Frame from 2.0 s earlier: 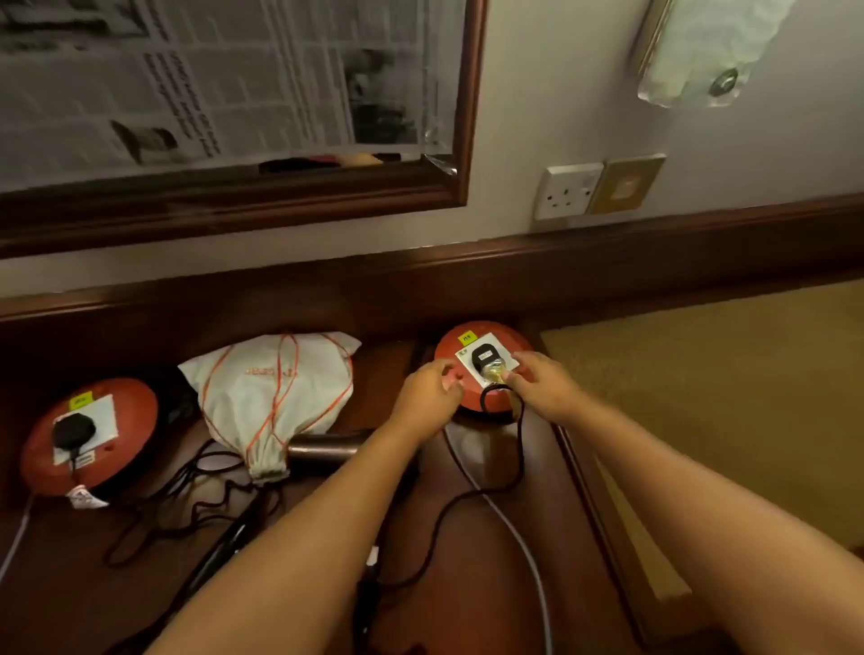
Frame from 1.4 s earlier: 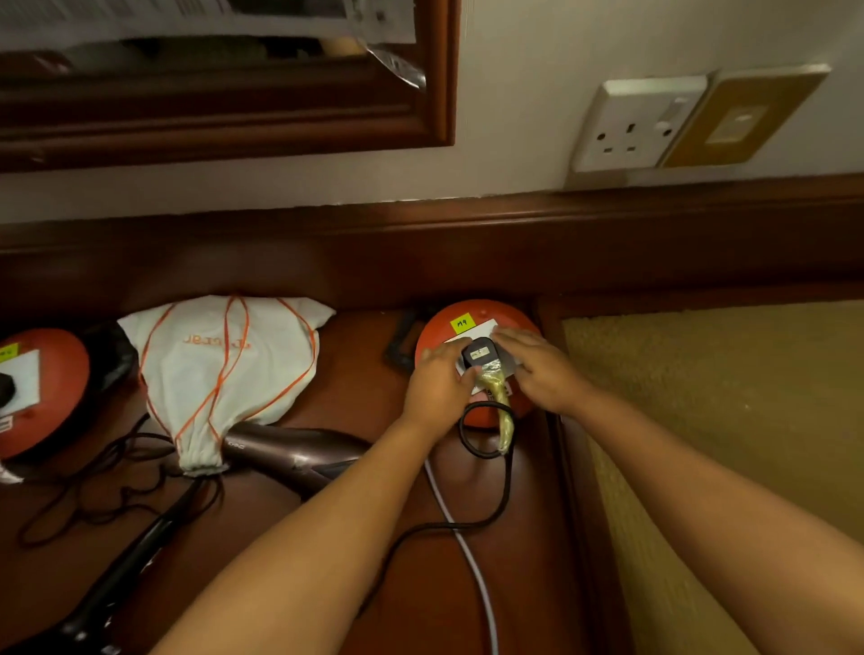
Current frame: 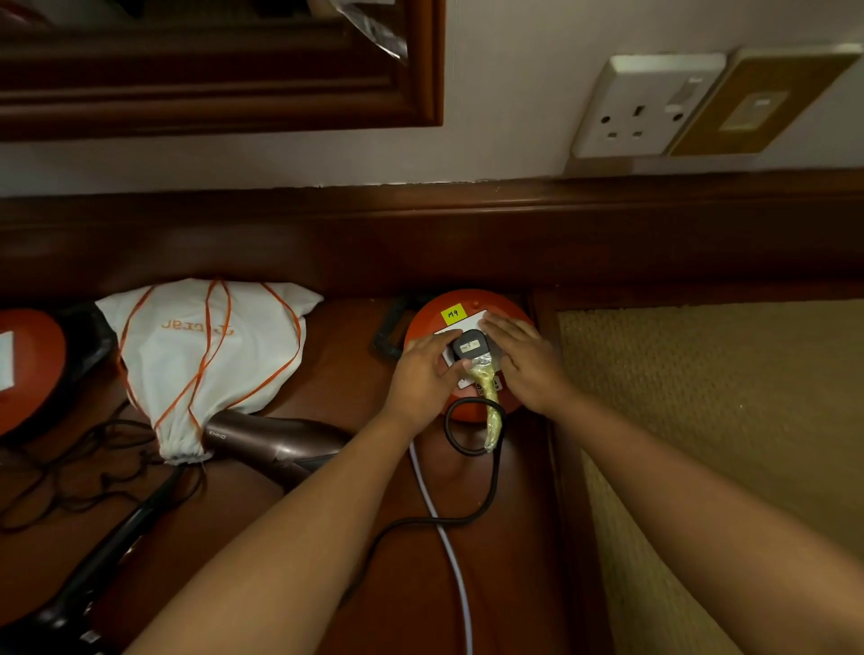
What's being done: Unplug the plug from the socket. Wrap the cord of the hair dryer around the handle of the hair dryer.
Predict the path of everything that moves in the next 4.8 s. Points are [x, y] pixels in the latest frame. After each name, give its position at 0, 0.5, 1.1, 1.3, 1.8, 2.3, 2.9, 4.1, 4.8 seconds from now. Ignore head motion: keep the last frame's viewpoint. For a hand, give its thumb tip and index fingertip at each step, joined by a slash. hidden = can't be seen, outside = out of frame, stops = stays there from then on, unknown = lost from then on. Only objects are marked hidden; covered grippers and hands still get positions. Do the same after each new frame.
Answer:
brown hair dryer: [294, 450] [294, 450] [294, 450] [294, 450] [294, 450] [294, 450] [314, 449] [63, 441] outside
black power cord with plug: [473, 348] [470, 348] [468, 347] [468, 347] [472, 343] [487, 394] [371, 492] [292, 571] [292, 571]
left hand: [467, 358]/[454, 328] [449, 381]/[435, 325] [447, 386]/[436, 325] [448, 385]/[436, 325] [448, 386]/[434, 325] [375, 422]/[380, 382] [283, 486]/[284, 407] [22, 525]/outside outside
right hand: [499, 347]/[481, 318] [459, 364]/[475, 326] [456, 354]/[484, 329] [457, 356]/[485, 330] [451, 349]/[479, 334] [472, 396]/[494, 373] [365, 499]/[390, 477] [147, 630]/[185, 567] outside/[23, 609]

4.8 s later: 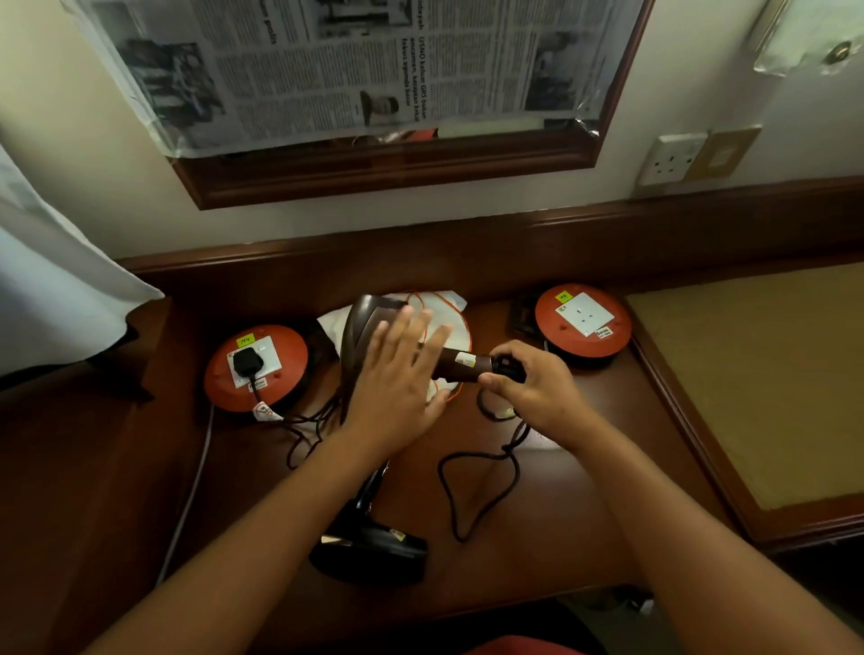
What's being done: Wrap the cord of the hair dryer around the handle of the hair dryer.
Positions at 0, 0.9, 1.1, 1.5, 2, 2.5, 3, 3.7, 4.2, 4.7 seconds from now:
brown hair dryer: [378, 338] [392, 393] [392, 396] [391, 381] [388, 378] [375, 358] [370, 350] [358, 390] [359, 383] [363, 375]
black power cord with plug: [518, 429] [579, 384] [579, 384] [593, 377] [581, 382] [549, 372] [535, 378] [519, 383] [547, 370] [547, 368]
left hand: [447, 384]/[442, 322] [515, 385]/[465, 388] [514, 379]/[465, 386] [510, 357]/[461, 367] [506, 348]/[461, 362] [491, 347]/[445, 365] [487, 365]/[438, 370] [481, 380]/[428, 392] [474, 357]/[428, 378] [478, 348]/[430, 371]
right hand: [479, 377]/[485, 365] [576, 405]/[555, 414] [573, 408]/[546, 398] [578, 392]/[555, 400] [558, 397]/[529, 396] [515, 382]/[502, 388] [508, 356]/[500, 361] [505, 363]/[506, 369] [514, 390]/[501, 403] [517, 396]/[506, 411]

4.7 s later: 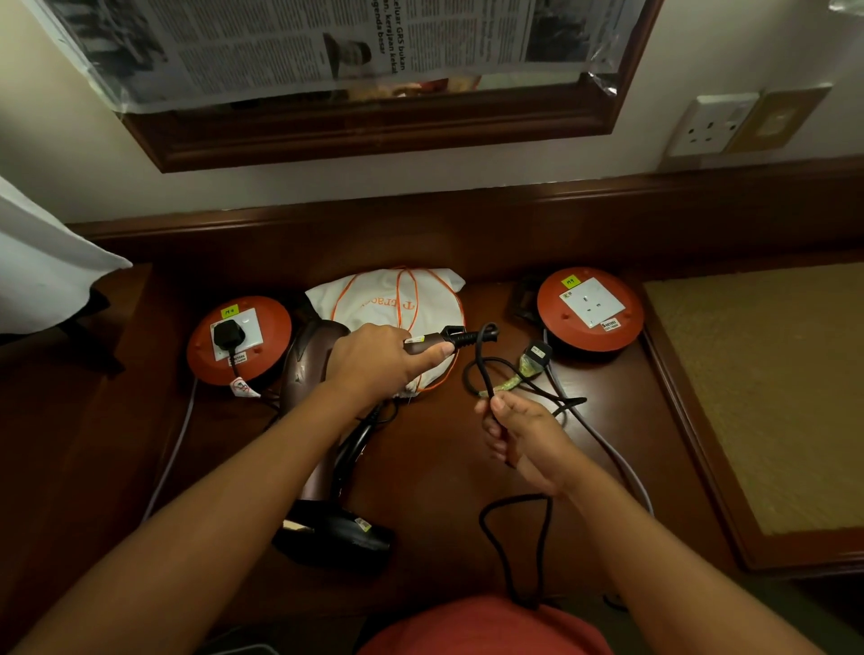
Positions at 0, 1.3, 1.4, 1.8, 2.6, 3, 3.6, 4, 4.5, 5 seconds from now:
brown hair dryer: [319, 367] [315, 351] [314, 351] [311, 359] [326, 374] [330, 376] [336, 366] [338, 362] [337, 355] [329, 357]
black power cord with plug: [527, 370] [528, 380] [527, 379] [529, 370] [512, 382] [534, 367] [532, 371] [534, 372] [534, 367] [523, 377]
left hand: [448, 344]/[396, 365] [453, 369]/[401, 366] [451, 375]/[400, 367] [451, 386]/[402, 369] [458, 375]/[404, 381] [465, 365]/[410, 376] [469, 338]/[413, 360] [475, 342]/[415, 362] [483, 375]/[419, 373] [470, 401]/[413, 390]
right hand: [491, 399]/[476, 414] [504, 334]/[496, 347] [505, 329]/[500, 338] [508, 312]/[505, 312] [517, 364]/[504, 355] [506, 395]/[492, 373] [496, 416]/[480, 440] [497, 418]/[482, 433] [504, 382]/[495, 394] [518, 337]/[507, 339]

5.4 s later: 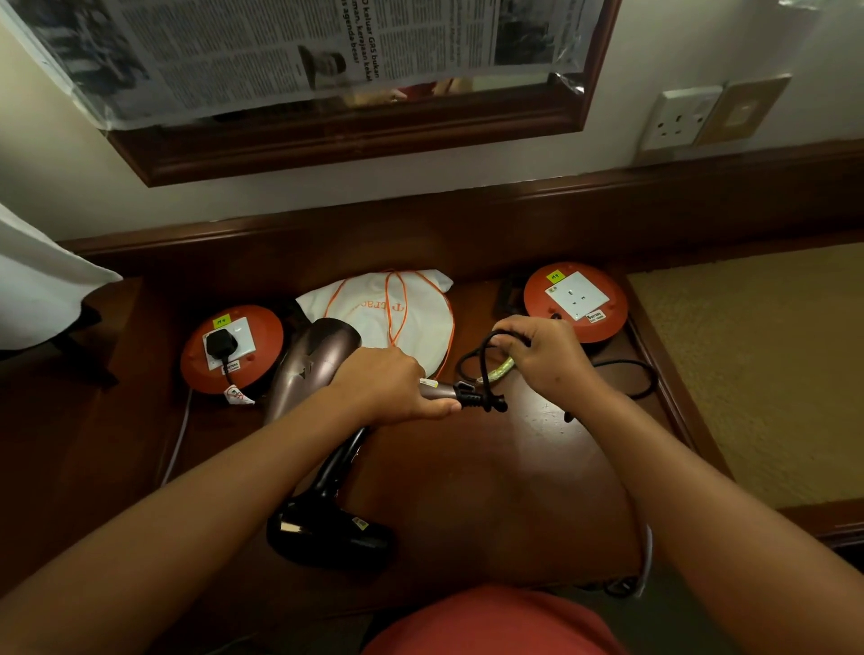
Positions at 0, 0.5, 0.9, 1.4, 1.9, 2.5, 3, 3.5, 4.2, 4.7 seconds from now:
brown hair dryer: [321, 367] [328, 388] [326, 380] [326, 366] [326, 360] [324, 363] [324, 379] [319, 380] [325, 367] [321, 363]
black power cord with plug: [501, 369] [516, 353] [516, 359] [517, 363] [517, 362] [509, 371] [490, 382] [517, 365] stops
left hand: [457, 401]/[402, 394] [460, 388]/[408, 395] [453, 364]/[400, 380] [457, 347]/[402, 364] [458, 364]/[412, 368] [446, 390]/[413, 377] [448, 403]/[410, 390] [443, 375]/[403, 373] [456, 362]/[414, 361] [451, 389]/[412, 381]
right hand: [496, 335]/[488, 340] [478, 393]/[467, 383] [484, 421]/[469, 412] [487, 393]/[477, 436] [495, 377]/[488, 406] [500, 332]/[498, 345] [484, 356]/[479, 360] [483, 416]/[460, 401] [484, 411]/[483, 452] [491, 388]/[488, 410]

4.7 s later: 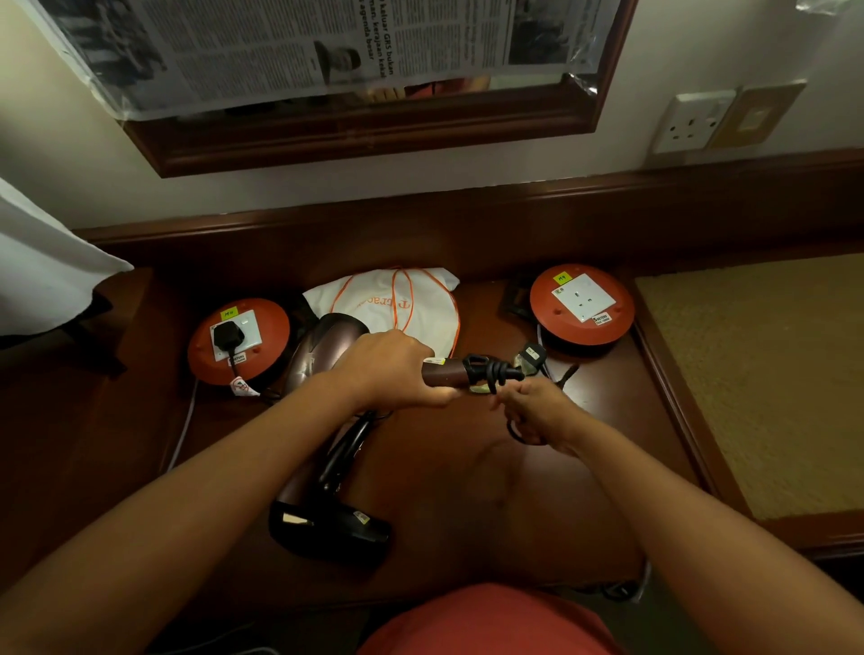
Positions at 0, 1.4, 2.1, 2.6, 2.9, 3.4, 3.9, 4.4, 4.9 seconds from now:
brown hair dryer: [328, 357] [344, 399] [366, 395] [359, 404] [342, 394] [343, 409] [349, 405] [363, 399] [351, 384]
black power cord with plug: [521, 366] [504, 396] [529, 369] [530, 385] [516, 384] [505, 391] [520, 373] stops
left hand: [457, 386]/[418, 377] [468, 421]/[428, 408] [497, 403]/[461, 393] [492, 421]/[454, 417] [474, 419]/[437, 405] [466, 418]/[426, 409] [473, 406]/[433, 400] [492, 391]/[451, 386] [480, 399]/[444, 387]
right hand: [496, 387]/[493, 408] [495, 369]/[495, 376] [510, 399]/[508, 407] [509, 385]/[508, 404] [508, 334]/[511, 340] [497, 363]/[498, 369] [499, 412]/[485, 404] [492, 428]/[475, 444] [493, 409]/[491, 431]

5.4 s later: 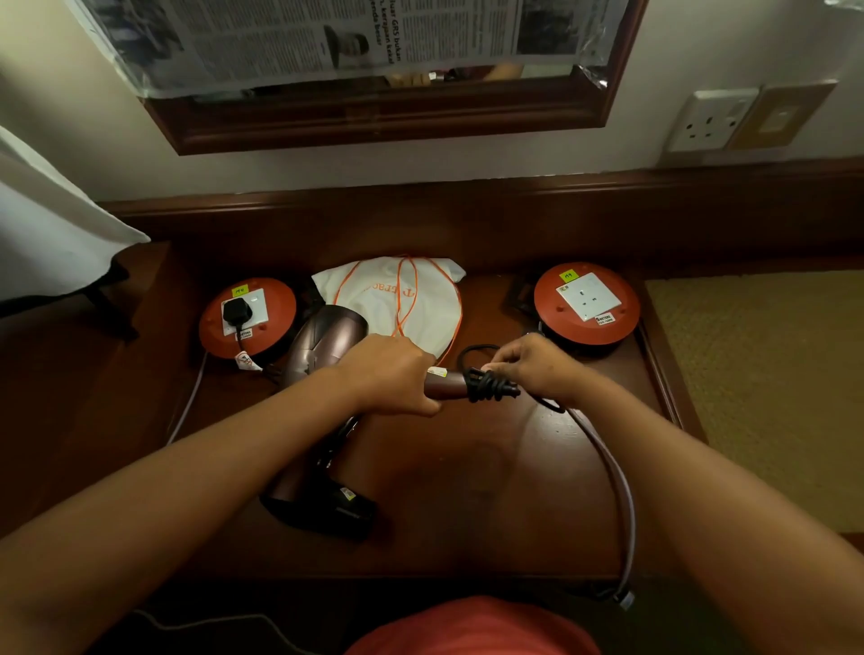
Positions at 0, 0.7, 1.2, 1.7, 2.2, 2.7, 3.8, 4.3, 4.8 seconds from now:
brown hair dryer: [329, 351] [329, 377] [328, 374] [328, 373] [318, 365] [312, 351] [327, 376] [330, 366] [321, 370]
black power cord with plug: [491, 384] [475, 379] [490, 360] [491, 360] [488, 360] [481, 379] [481, 364] [486, 359] [485, 376]
left hand: [439, 396]/[415, 375] [440, 401]/[411, 384] [444, 380]/[412, 370] [443, 378]/[414, 368] [431, 379]/[408, 372] [423, 390]/[403, 374] [435, 373]/[405, 367] [452, 364]/[422, 359] [439, 388]/[413, 381]
right hand: [485, 369]/[487, 383] [477, 368]/[482, 384] [472, 396]/[465, 401] [459, 415]/[439, 427] [452, 413]/[435, 430] [474, 374]/[469, 383] [460, 413]/[449, 407] [457, 405]/[432, 427] [447, 422]/[436, 452]

